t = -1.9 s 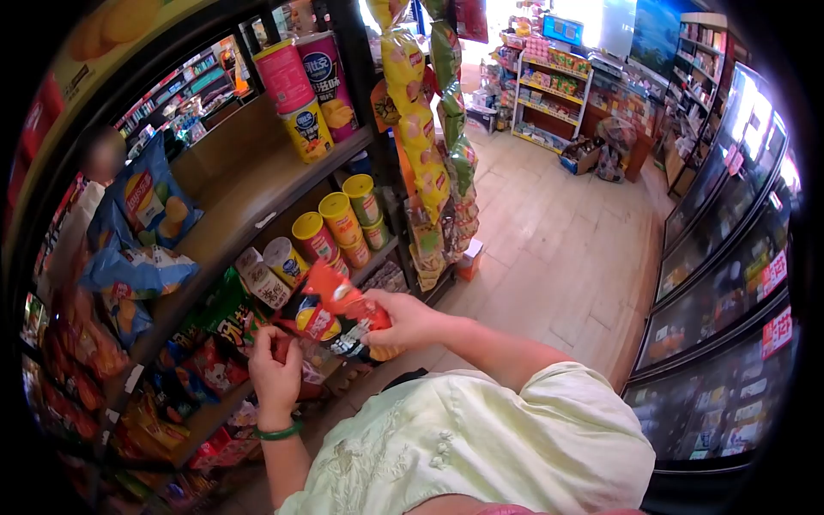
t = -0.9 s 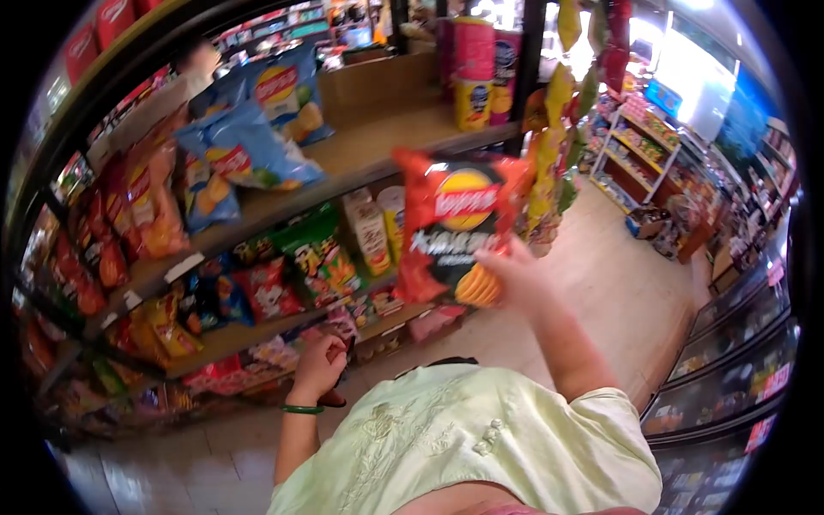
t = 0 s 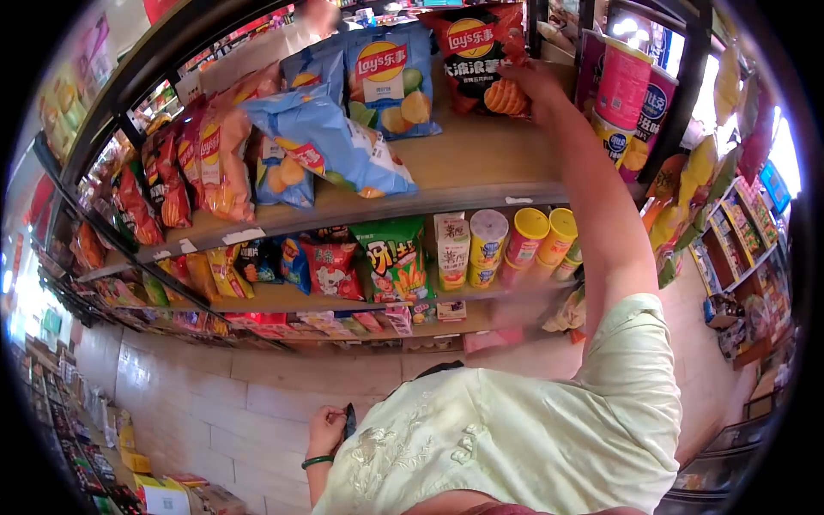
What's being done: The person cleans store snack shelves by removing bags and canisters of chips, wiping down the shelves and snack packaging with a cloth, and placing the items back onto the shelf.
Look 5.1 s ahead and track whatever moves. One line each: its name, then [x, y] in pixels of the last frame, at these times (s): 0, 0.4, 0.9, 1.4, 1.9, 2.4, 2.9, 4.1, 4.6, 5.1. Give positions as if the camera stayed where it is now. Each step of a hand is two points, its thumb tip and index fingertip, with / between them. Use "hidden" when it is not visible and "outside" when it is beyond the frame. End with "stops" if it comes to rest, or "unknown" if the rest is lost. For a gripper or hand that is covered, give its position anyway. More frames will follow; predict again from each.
red and black Lay's chip bag: [479, 62] [487, 66] [488, 64] [488, 58] [496, 63] stops
large blue Lay's chip bag: [330, 142] [330, 142] [330, 142] [330, 142] [330, 142] [384, 94] [483, 55] [386, 99] [416, 81] [429, 80]
small blue Lay's chip bag: [282, 174] [282, 174] [282, 174] [282, 174] [282, 174] [282, 174] [282, 174] [282, 174] [282, 174] [287, 148]
brown and gray cloth: [348, 421] [370, 404] [381, 396] [377, 411] [375, 409] [368, 422] [365, 427] [348, 441] [322, 377] [287, 249]
left hand: [342, 417]/[340, 415] [365, 404]/[362, 399] [377, 399]/[373, 394] [375, 414]/[372, 411] [373, 412]/[369, 408] [365, 422]/[362, 417] [361, 423]/[357, 419] [347, 440]/[343, 440] [274, 366]/[268, 350] [284, 202]/[255, 164]
right hand: [495, 64]/[500, 63] [503, 66]/[503, 67] [493, 57]/[531, 35] [479, 81]/[488, 35] [365, 199]/[383, 117] [400, 128]/[404, 113] [493, 87]/[480, 85] [413, 137]/[429, 110] [450, 109]/[446, 91] [464, 116]/[461, 93]

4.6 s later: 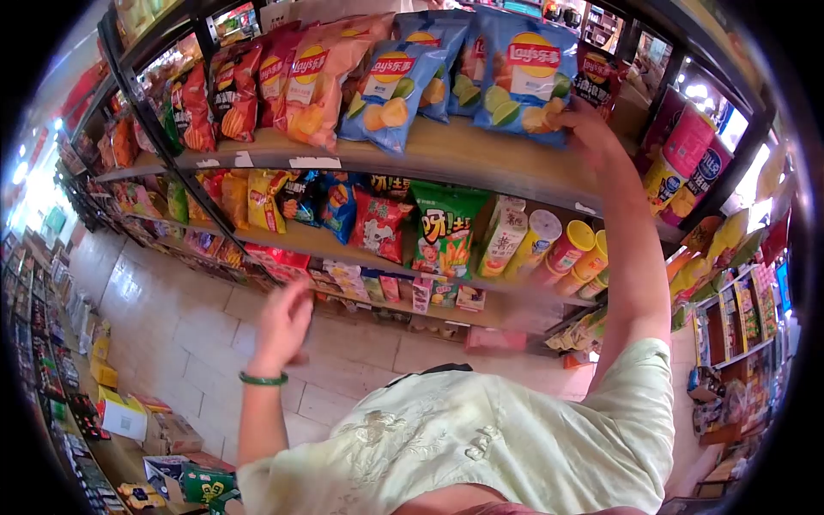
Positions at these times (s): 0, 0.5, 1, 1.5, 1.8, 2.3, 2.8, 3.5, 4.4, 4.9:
large blue Lay's chip bag: [527, 77] [535, 81] [506, 83] stops
small blue Lay's chip bag: [388, 94] [396, 92] [423, 82] [421, 75] stops
peach-colored Lay's chip bag: [318, 88] [318, 88] [318, 88] [318, 88] [318, 88] [318, 88] [341, 75] [335, 75] [314, 69] [337, 75]
brown and gray cloth: [347, 327] [363, 187] [387, 172] [332, 137] [331, 140] [293, 146] [259, 153] [246, 179] [237, 194] [278, 151]
left hand: [308, 302]/[307, 284] [377, 140]/[355, 97] [424, 126]/[399, 100] [425, 122]/[398, 87] [423, 119]/[393, 89] [289, 134]/[273, 103] [341, 123]/[320, 88] [312, 131]/[292, 106] [254, 137]/[264, 118] [319, 106]/[328, 93]
right hand: [550, 112]/[547, 95] [559, 122]/[557, 102] [528, 121]/[528, 103] [522, 122]/[539, 102] [516, 123]/[542, 94] [524, 118]/[527, 85] [402, 136]/[393, 115] [398, 169]/[393, 153] [304, 134]/[288, 108] [415, 124]/[405, 94]

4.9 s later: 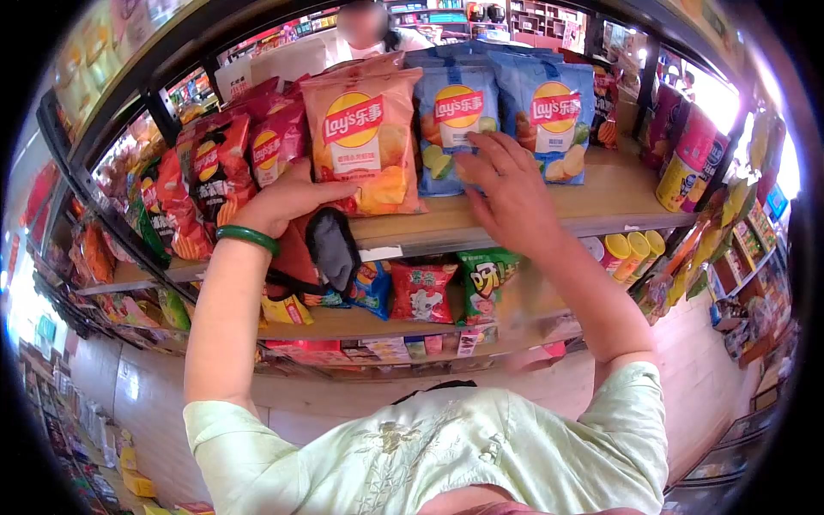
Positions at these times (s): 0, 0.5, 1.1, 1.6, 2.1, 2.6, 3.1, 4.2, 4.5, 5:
red and black Lay's chip bag: [178, 203] [178, 203] [178, 203] [178, 203] [178, 203] [178, 203] [178, 203] [143, 259] [254, 376] [497, 369]
large blue Lay's chip bag: [548, 118] [548, 118] [548, 118] [565, 120] [543, 116] stops
peach-colored Lay's chip bag: [364, 142] [381, 133] [387, 137] [375, 133] [371, 132] [376, 144] stops
brown and gray cloth: [317, 251] [332, 245] [347, 248] [342, 251] [337, 248] [328, 294] [289, 437] [307, 492] [308, 476] [493, 464]
left hand: [360, 187]/[355, 165] [385, 177]/[377, 158] [389, 178]/[372, 163] [375, 177]/[353, 170] [369, 178]/[345, 170] [323, 210]/[288, 182] [263, 404]/[265, 402] [283, 470]/[285, 467] [278, 450]/[288, 444] [474, 436]/[467, 406]
right hand: [482, 191]/[468, 158] [463, 180]/[445, 157] [503, 157]/[493, 117] [574, 140]/[565, 120] [549, 136]/[546, 121] [581, 128]/[585, 104] [258, 252]/[259, 235] [139, 223]/[144, 213] [256, 345]/[255, 336] [546, 344]/[526, 337]

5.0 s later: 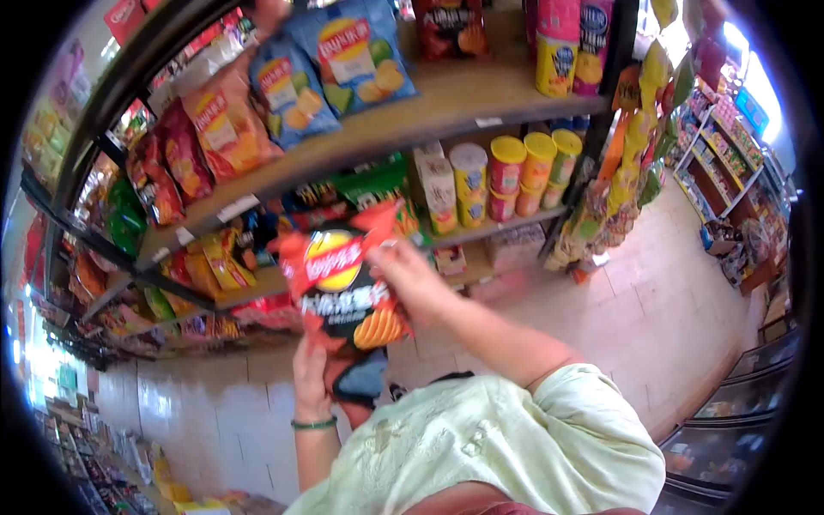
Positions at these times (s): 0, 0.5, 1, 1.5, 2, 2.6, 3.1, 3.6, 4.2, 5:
red and black Lay's chip bag: [342, 283] [458, 292] [398, 341] [364, 366] [337, 392] [360, 373] [419, 329] [497, 315] [611, 276] [602, 277]
brown and gray cloth: [358, 382] [421, 399] [376, 442] [335, 461] [292, 460] [307, 439] [357, 413] [462, 393] [595, 343] [578, 339]
left hand: [321, 346]/[328, 322] [393, 354]/[407, 336] [331, 402]/[355, 390] [309, 424]/[312, 399] [267, 420]/[268, 405] [288, 404]/[287, 400] [362, 376]/[356, 358] [475, 361]/[466, 336] [597, 292]/[590, 277] [574, 286]/[573, 276]
right hand: [372, 250]/[368, 249] [535, 238]/[508, 232] [472, 283]/[439, 281] [380, 402]/[374, 358] [356, 405]/[347, 366] [396, 400]/[377, 351] [444, 366]/[441, 313] [539, 353]/[539, 305] [645, 301]/[635, 263] [641, 301]/[630, 271]

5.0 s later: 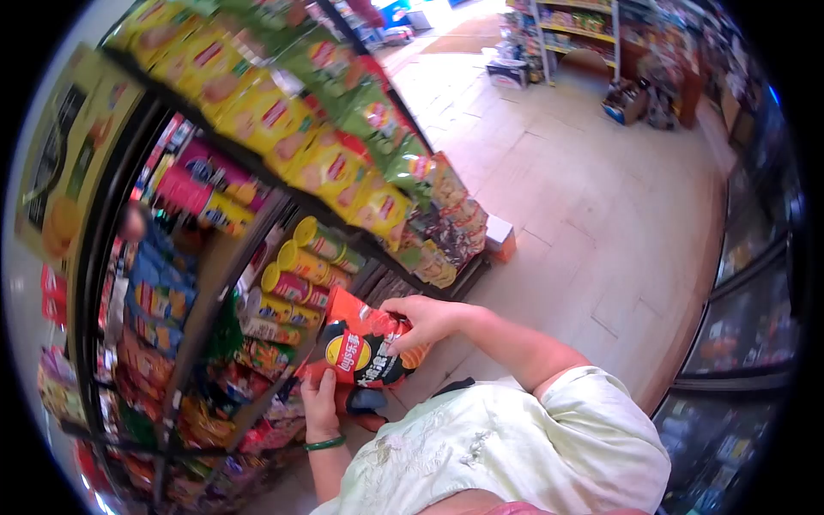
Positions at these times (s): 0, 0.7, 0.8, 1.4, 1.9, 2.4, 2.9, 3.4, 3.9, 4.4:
red and black Lay's chip bag: [364, 342] [230, 347] [213, 333] [176, 237] [179, 224] [195, 209] [196, 211] [188, 222] [186, 222] [181, 239]
brown and gray cloth: [364, 406] [289, 465] [290, 466] [304, 483] [310, 468] [320, 469] [319, 468] [318, 466] [320, 471] [324, 504]
left hand: [329, 372]/[330, 361] [267, 445]/[269, 438] [267, 447]/[268, 441] [279, 473]/[281, 469] [287, 459]/[289, 455] [297, 458]/[300, 456] [299, 457]/[300, 453] [298, 454]/[300, 451] [300, 460]/[301, 456] [302, 498]/[302, 496]
right hand: [393, 354]/[386, 322] [233, 366]/[232, 335] [219, 353]/[217, 326] [176, 240]/[182, 225] [177, 224]/[181, 215] [197, 203]/[201, 199] [194, 200]/[200, 197] [194, 225]/[199, 215] [190, 218]/[188, 202] [165, 400]/[163, 395]

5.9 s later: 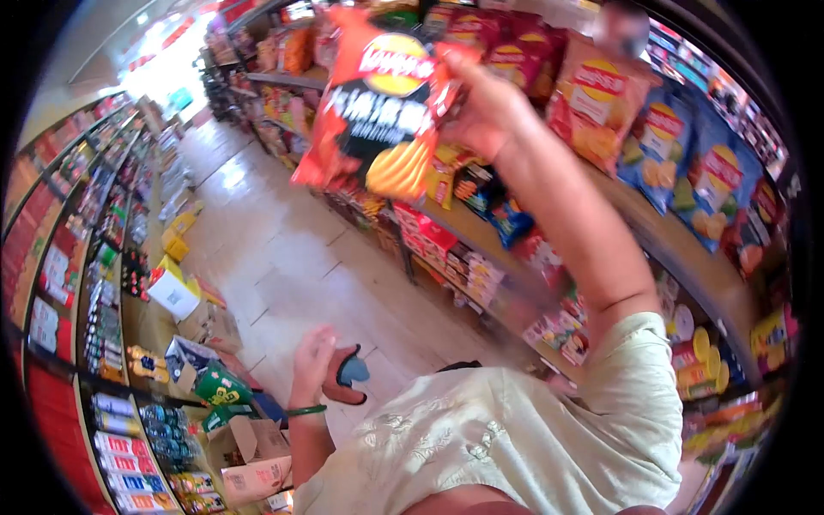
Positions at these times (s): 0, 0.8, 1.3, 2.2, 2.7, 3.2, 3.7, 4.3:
red and black Lay's chip bag: [380, 109] [546, 304] [631, 339] [638, 349] [674, 391] [691, 392] [786, 289] [760, 246]
brown and gray cloth: [345, 375] [498, 399] [575, 421] [564, 397] [572, 384] [532, 391] [465, 395] [455, 407]
left hand: [332, 342]/[329, 325] [506, 351]/[511, 318] [593, 380]/[595, 367] [587, 358]/[591, 351] [607, 346]/[606, 344] [556, 350]/[559, 349] [470, 354]/[475, 351] [458, 371]/[461, 368]
right hand: [451, 50]/[430, 53] [569, 366]/[573, 321] [664, 388]/[657, 364] [677, 395]/[667, 377] [682, 416]/[674, 406] [707, 415]/[701, 401] unknown

